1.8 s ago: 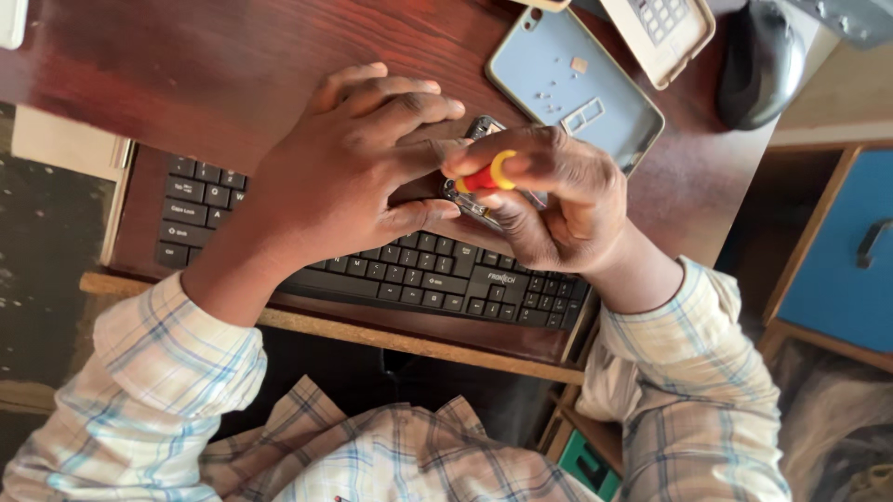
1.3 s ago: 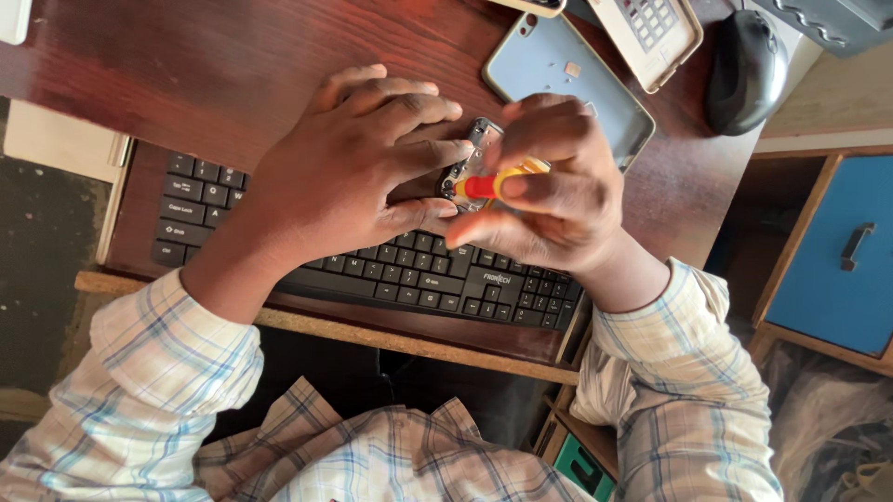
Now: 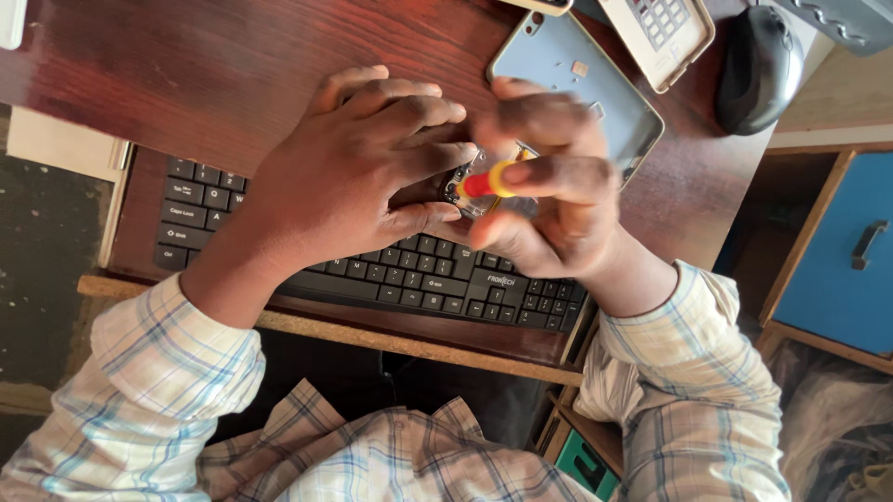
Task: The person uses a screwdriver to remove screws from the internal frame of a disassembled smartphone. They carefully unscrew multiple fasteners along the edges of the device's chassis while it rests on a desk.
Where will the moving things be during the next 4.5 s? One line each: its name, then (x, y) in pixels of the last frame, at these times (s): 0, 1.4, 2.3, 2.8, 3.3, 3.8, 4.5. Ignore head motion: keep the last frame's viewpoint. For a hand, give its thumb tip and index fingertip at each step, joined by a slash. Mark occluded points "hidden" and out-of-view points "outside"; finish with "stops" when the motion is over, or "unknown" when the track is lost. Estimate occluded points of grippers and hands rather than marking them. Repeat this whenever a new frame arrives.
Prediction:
red and yellow screwdriver: (483, 183) (494, 171) (497, 174) (494, 176) (519, 150) (521, 148) (549, 136)
left hand: (451, 220)/(458, 155) (461, 215)/(462, 154) (461, 216)/(462, 154) (459, 216)/(464, 156) (443, 199)/(451, 184) (449, 189)/(448, 177) (452, 184)/(437, 183)
right hand: (480, 216)/(520, 177) (499, 194)/(523, 157) (499, 193)/(522, 156) (496, 196)/(519, 160) (513, 163)/(546, 135) (508, 153)/(544, 124) (529, 143)/(574, 117)

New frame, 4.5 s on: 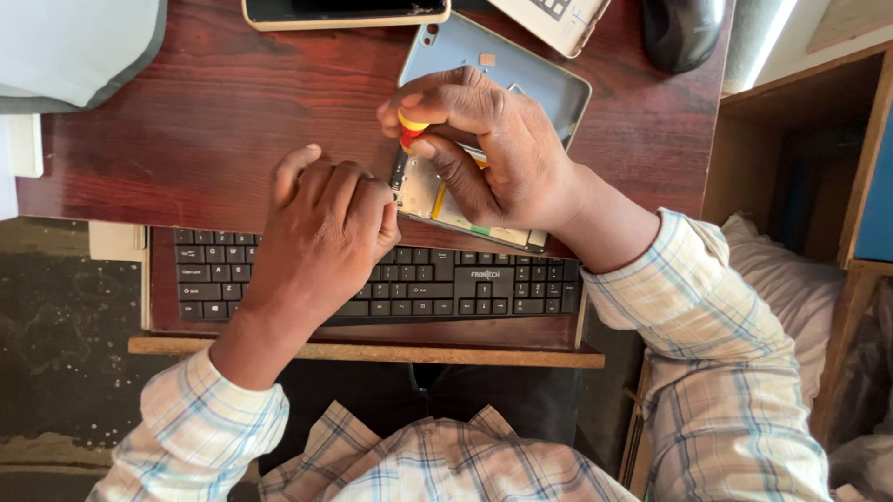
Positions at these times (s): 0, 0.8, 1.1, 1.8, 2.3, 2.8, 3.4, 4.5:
red and yellow screwdriver: (409, 134) (398, 133) (398, 126) (390, 127) (396, 122) (462, 62) outside hidden
metal motherboard cover plate: (417, 185) (417, 185) (417, 185) (417, 185) (417, 185) (417, 185) (417, 185) (426, 169)
opened smartphone chassis: (467, 199) (467, 199) (467, 199) (467, 199) (467, 199) (467, 199) (467, 199) (476, 176)
left hand: (388, 200)/(371, 202) (395, 197)/(382, 189) (384, 199)/(378, 192) (390, 191)/(374, 193) (388, 189)/(376, 188) (447, 116)/(432, 109) (459, 83)/(441, 86) (428, 238)/(433, 112)
right hand: (406, 145)/(411, 112) (394, 146)/(392, 108) (394, 143)/(392, 103) (388, 147)/(386, 108) (397, 142)/(396, 104) outside outside (442, 217)/(447, 181)

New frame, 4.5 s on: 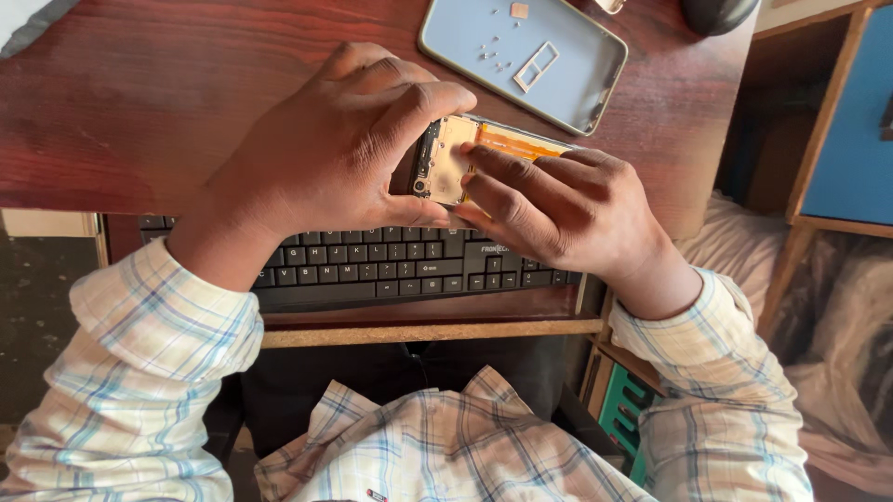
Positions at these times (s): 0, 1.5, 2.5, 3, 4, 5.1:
red and yellow screwdriver: hidden (617, 239) (648, 199) (654, 189) (544, 282) (733, 174)
metal motherboard cover plate: (445, 158) (399, 149) (368, 112) (378, 92) stops
opened smartphone chassis: (500, 167) (500, 141) (500, 141) (500, 141) (528, 136) (549, 130)
sliding wooden tray with black keyboard: (356, 272) (356, 272) (356, 272) (356, 272) (358, 238) (372, 255)
left hand: (442, 232)/(461, 96) (415, 222)/(393, 79) (382, 176)/(346, 102) (428, 224)/(423, 103) (416, 212)/(431, 89) (423, 200)/(430, 77)
right hand: (463, 213)/(477, 177) (712, 230)/(636, 204) (740, 218)/(668, 179) (725, 196)/(680, 172) (523, 275)/(543, 236) (726, 185)/(820, 181)

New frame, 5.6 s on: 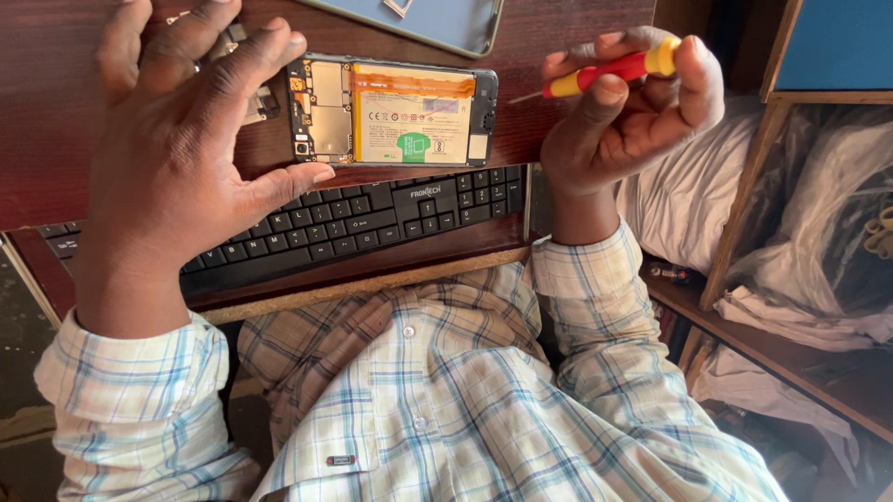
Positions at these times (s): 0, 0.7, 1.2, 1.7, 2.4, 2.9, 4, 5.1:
red and yellow screwdriver: (607, 74) (606, 46) (636, 64) (622, 124) (577, 183) (566, 187) (558, 173) (553, 193)
left hand: (317, 168)/(274, 42) (329, 174)/(283, 52) (328, 171)/(289, 48) (324, 169)/(290, 51) (317, 166)/(286, 48) (319, 170)/(284, 49) (319, 172)/(272, 57) (329, 178)/(280, 42)
right hand: (620, 88)/(692, 48) (658, 32)/outside (696, 71)/(738, 19) (649, 149)/(709, 114) (569, 219)/(631, 187) (527, 221)/(608, 191) (564, 205)/(614, 178) (553, 217)/(596, 202)

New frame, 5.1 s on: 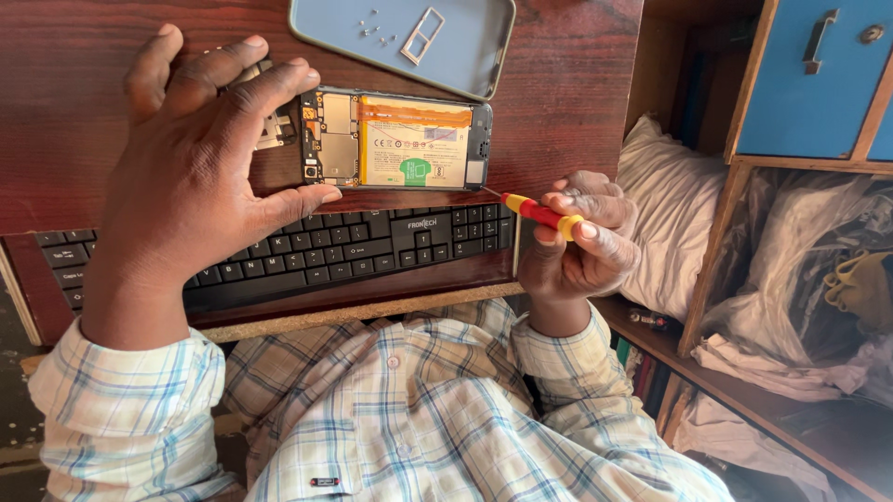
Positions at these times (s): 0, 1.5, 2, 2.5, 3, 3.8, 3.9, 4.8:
red and yellow screwdriver: (539, 213) (550, 201) (554, 196) (549, 197) (560, 192) (546, 192) (544, 191) (528, 170)
right hand: (538, 235)/(577, 222) (567, 233)/(609, 205) (569, 230)/(608, 203) (560, 219)/(603, 207) (581, 213)/(619, 192) (567, 209)/(602, 194) (559, 207)/(597, 191) (540, 200)/(577, 159)

